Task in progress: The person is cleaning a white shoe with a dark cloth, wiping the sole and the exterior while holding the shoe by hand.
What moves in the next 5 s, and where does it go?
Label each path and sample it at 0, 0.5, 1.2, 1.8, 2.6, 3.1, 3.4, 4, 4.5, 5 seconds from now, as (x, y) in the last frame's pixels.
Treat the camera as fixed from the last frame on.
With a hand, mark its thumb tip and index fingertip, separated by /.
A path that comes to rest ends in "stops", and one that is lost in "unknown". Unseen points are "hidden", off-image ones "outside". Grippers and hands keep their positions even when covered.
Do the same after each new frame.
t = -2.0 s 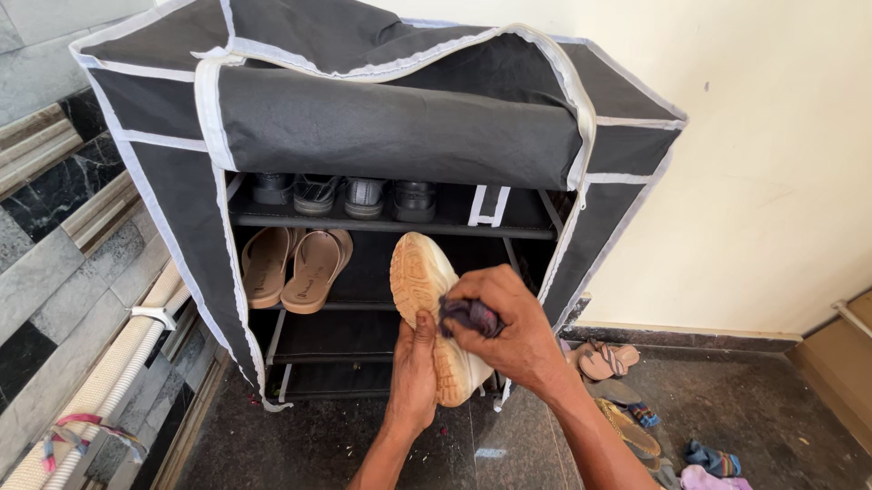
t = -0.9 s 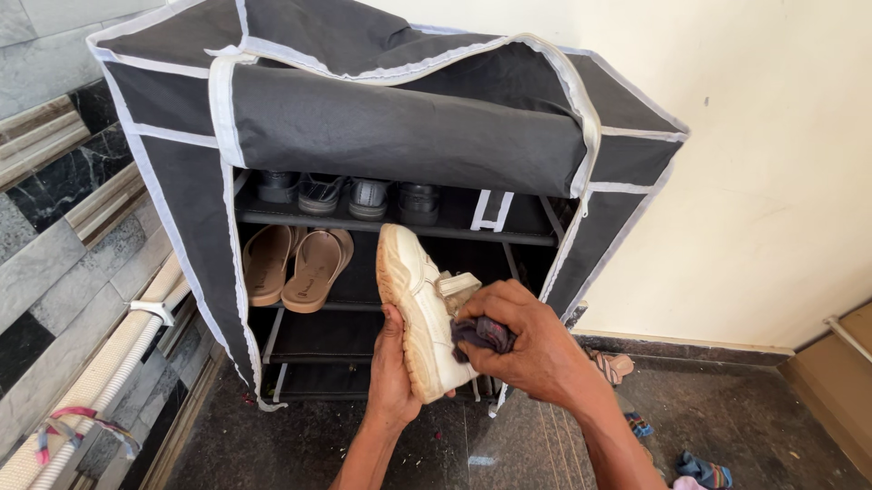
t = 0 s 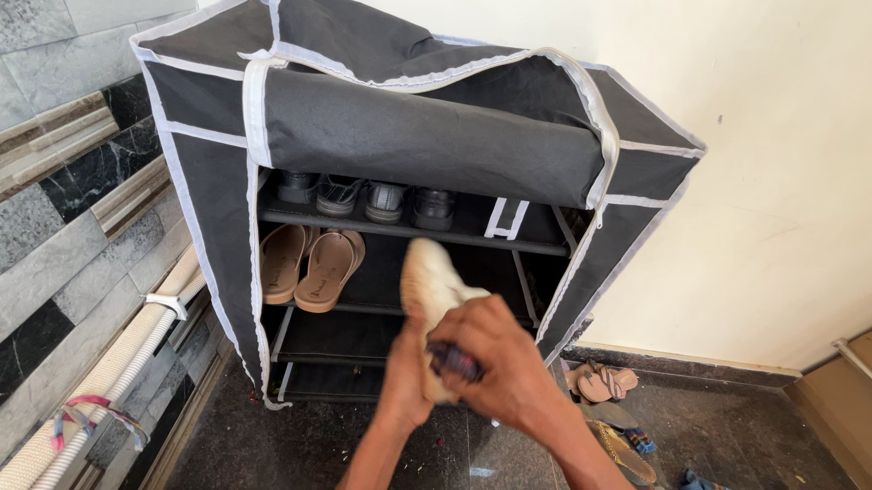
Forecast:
white strap shoe: (436, 310) (434, 312) (503, 347) (448, 320) (374, 305) (375, 294) (374, 303) (398, 309) (400, 307) (408, 310)
dark purple cloth: (455, 361) (455, 379) (552, 289) (489, 325) (423, 389) (448, 368) (461, 361) (466, 345) (449, 363) (453, 368)
left hand: (410, 309)/(450, 317) (404, 307)/(441, 307) (505, 354)/(497, 341) (431, 311)/(448, 301) (345, 306)/(382, 289) (359, 310)/(378, 287) (361, 317)/(381, 288) (353, 320)/(400, 290) (366, 303)/(423, 280) (373, 296)/(428, 273)
right hand: (438, 372)/(434, 336) (448, 397)/(434, 361) (531, 291)/(537, 271) (475, 338)/(473, 312) (408, 402)/(406, 367) (433, 360)/(441, 339) (450, 351)/(457, 328) (451, 325)/(450, 311) (432, 365)/(439, 339) (434, 377)/(433, 347)

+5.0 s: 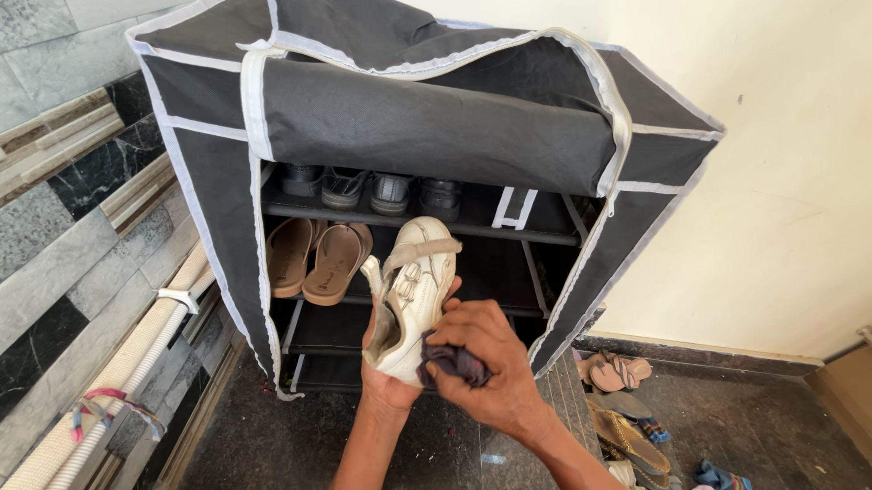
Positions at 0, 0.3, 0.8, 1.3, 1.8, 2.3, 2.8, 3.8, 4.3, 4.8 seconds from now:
white strap shoe: (410, 302) (438, 307) (422, 301) (441, 314) (475, 327) (481, 323) (479, 319) (518, 346) (500, 334) (496, 330)
dark purple cloth: (455, 362) (482, 319) (470, 348) (500, 315) (541, 303) (551, 294) (529, 314) (601, 361) (564, 363) (555, 354)
left hand: (374, 288)/(429, 264) (397, 301)/(437, 296) (374, 296)/(424, 281) (392, 304)/(459, 308) (435, 339)/(451, 284) (471, 343)/(453, 279) (485, 350)/(448, 281) (517, 388)/(487, 302) (502, 364)/(466, 292) (498, 361)/(464, 287)
right hand: (436, 371)/(434, 340) (459, 321)/(462, 295) (450, 360)/(445, 333) (480, 314)/(488, 288) (517, 295)/(522, 276) (525, 293)/(530, 272) (505, 319)/(510, 293) (579, 376)/(559, 338) (553, 376)/(532, 322) (536, 364)/(522, 321)

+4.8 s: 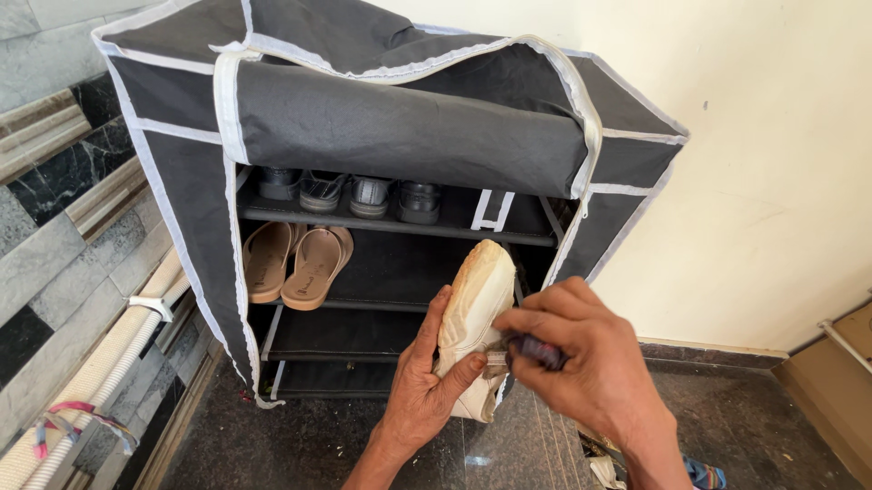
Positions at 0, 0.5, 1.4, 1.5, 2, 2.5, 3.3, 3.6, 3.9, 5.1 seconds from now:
white strap shoe: (478, 331) (480, 342) (481, 337) (480, 336) (488, 343) (489, 347) (496, 375) (487, 375) (467, 341) (471, 326)
dark purple cloth: (535, 351) (566, 326) (543, 317) (538, 316) (548, 301) (579, 294) (571, 313) (512, 306) (489, 293) (554, 251)
left hand: (480, 360)/(446, 289) (469, 360)/(447, 291) (483, 364)/(454, 291) (484, 365)/(455, 292) (493, 372)/(465, 295) (478, 364)/(454, 295) (495, 372)/(485, 318) (485, 357)/(477, 309) (469, 340)/(439, 289) (477, 343)/(436, 286)
right hand: (517, 362)/(503, 320) (542, 332)/(541, 295) (508, 335)/(524, 288) (506, 331)/(524, 284) (528, 313)/(538, 288) (561, 302)/(569, 260) (547, 334)/(582, 292) (492, 339)/(495, 306) (469, 326)/(491, 313) (563, 267)/(573, 225)

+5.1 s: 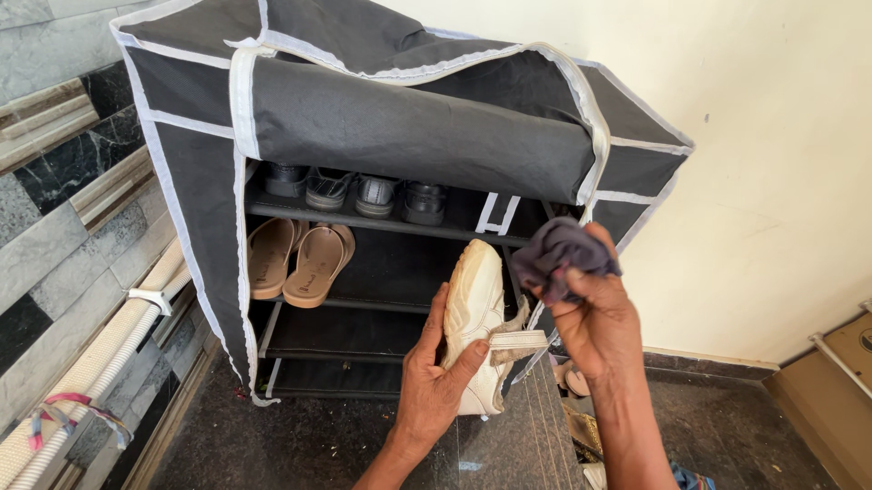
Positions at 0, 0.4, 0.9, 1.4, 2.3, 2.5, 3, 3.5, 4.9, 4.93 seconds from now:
white strap shoe: (477, 328) (466, 333) (492, 346) (436, 340) (428, 327) (411, 320) (442, 324) (415, 312) (447, 328) (451, 331)
dark purple cloth: (561, 257) (496, 300) (544, 269) (512, 292) (475, 323) (445, 335) (508, 291) (432, 348) (498, 293) (509, 288)
left hand: (483, 345)/(443, 287) (480, 348)/(440, 285) (490, 372)/(464, 302) (392, 325)/(461, 343) (401, 314)/(437, 311) (369, 311)/(410, 298) (400, 333)/(438, 322) (378, 315)/(411, 301) (413, 347)/(442, 316) (418, 356)/(445, 311)
right hand: (570, 272)/(581, 233) (473, 313)/(485, 292) (547, 265)/(545, 239) (499, 306)/(515, 271) (454, 321)/(467, 298) (429, 341)/(435, 312) (492, 288)/(504, 265) (413, 357)/(415, 326) (483, 301)/(498, 269) (494, 294)/(510, 264)

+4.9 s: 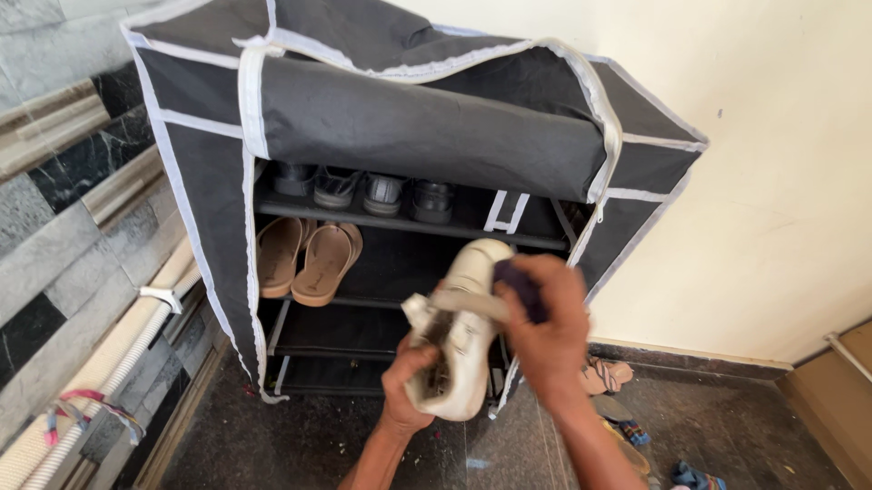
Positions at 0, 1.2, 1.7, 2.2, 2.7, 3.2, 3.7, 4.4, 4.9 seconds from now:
white strap shoe: (459, 331) (488, 351) (502, 353) (503, 353) (504, 348) (506, 340) (504, 343) (485, 346) (448, 323)
dark purple cloth: (520, 289) (571, 316) (591, 311) (579, 319) (568, 334) (570, 313) (552, 319) (550, 300) (503, 297)
left hand: (427, 356)/(453, 310) (471, 392)/(450, 299) (476, 422)/(474, 317) (483, 419)/(468, 320) (482, 411)/(487, 319) (482, 400)/(490, 318) (485, 403)/(493, 323) (458, 379)/(455, 303) (406, 322)/(438, 303)
right hand: (504, 294)/(522, 264) (540, 320)/(560, 290) (566, 315)/(580, 284) (552, 324)/(564, 291) (539, 336)/(547, 304) (547, 322)/(551, 304) (534, 337)/(538, 303) (529, 296)/(538, 273) (486, 293)/(492, 273)

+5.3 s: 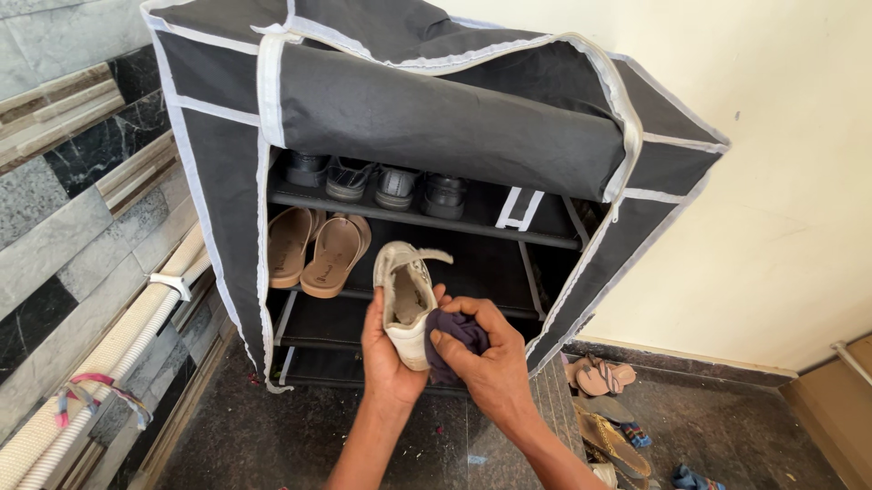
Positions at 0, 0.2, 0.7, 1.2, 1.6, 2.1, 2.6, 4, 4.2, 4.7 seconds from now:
white strap shoe: (406, 302) (408, 306) (386, 298) (443, 293) (480, 291) (504, 329) (491, 321) (447, 301) (453, 303) (448, 317)
dark purple cloth: (452, 340) (474, 320) (417, 352) (450, 340) (484, 325) (531, 299) (581, 277) (537, 306) (546, 319) (551, 308)
left hand: (375, 293)/(414, 276) (380, 299)/(396, 277) (356, 306)/(345, 283) (403, 331)/(406, 270) (515, 372)/(458, 279) (509, 374)/(480, 291) (487, 340)/(465, 287) (440, 327)/(425, 280) (441, 347)/(439, 297) (400, 308)/(471, 310)
right hand: (440, 335)/(447, 312) (466, 305)/(470, 292) (412, 357)/(411, 332) (434, 348)/(439, 314) (472, 327)/(479, 297) (510, 299)/(514, 275) (561, 269)/(573, 248) (527, 285)/(526, 275) (524, 304)/(517, 295) (546, 289)/(547, 274)

